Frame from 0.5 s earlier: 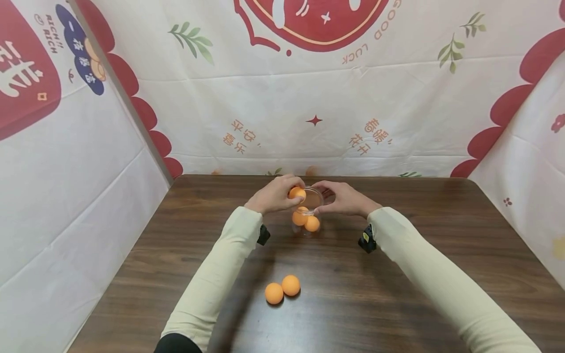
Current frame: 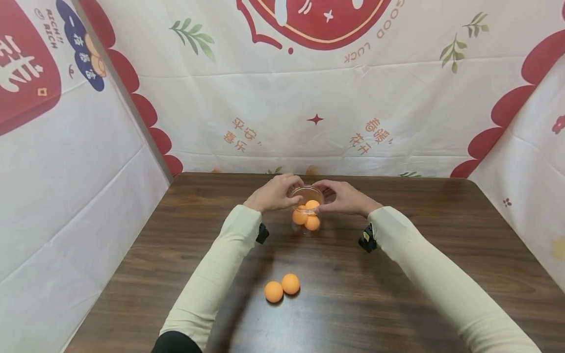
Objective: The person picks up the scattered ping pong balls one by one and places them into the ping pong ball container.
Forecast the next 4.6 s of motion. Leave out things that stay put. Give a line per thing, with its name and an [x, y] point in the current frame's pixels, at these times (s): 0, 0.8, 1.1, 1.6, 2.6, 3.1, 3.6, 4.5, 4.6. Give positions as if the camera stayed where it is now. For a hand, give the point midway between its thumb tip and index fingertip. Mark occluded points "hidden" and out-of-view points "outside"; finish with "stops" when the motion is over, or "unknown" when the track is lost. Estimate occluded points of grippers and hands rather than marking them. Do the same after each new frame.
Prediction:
left hand: [310, 194] [306, 195] [304, 196] [307, 205] [320, 254] [319, 277] [316, 288] [310, 294] [308, 295]

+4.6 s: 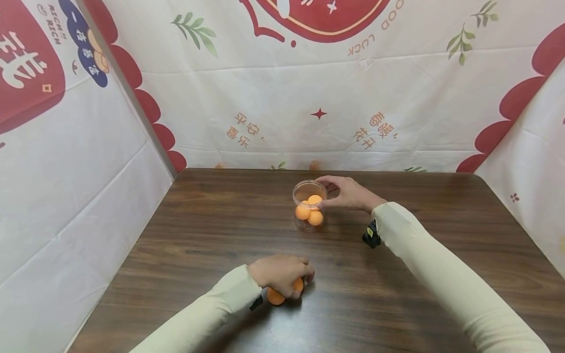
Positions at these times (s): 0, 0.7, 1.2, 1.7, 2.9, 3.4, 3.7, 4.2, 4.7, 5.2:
orange ping pong ball: [295, 285] [300, 270] [305, 244] [305, 226] [300, 200] [303, 192] [304, 194] [303, 195] [312, 212] [312, 212]
left hand: [311, 290] [313, 275] [319, 248] [320, 231] [318, 202] [318, 195] stops

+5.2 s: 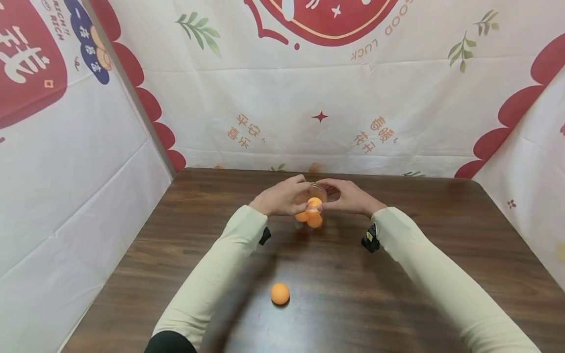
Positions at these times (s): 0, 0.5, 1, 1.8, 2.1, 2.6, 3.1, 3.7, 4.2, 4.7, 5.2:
orange ping pong ball: [280, 293] [280, 293] [280, 293] [280, 293] [280, 294] [281, 296] [285, 285] [294, 248] [298, 210] [302, 195] [304, 195]
left hand: [319, 200] [309, 209] [305, 237] [297, 292] [295, 302] [293, 301] [297, 290] [305, 251] [311, 215] [316, 197] [318, 196]

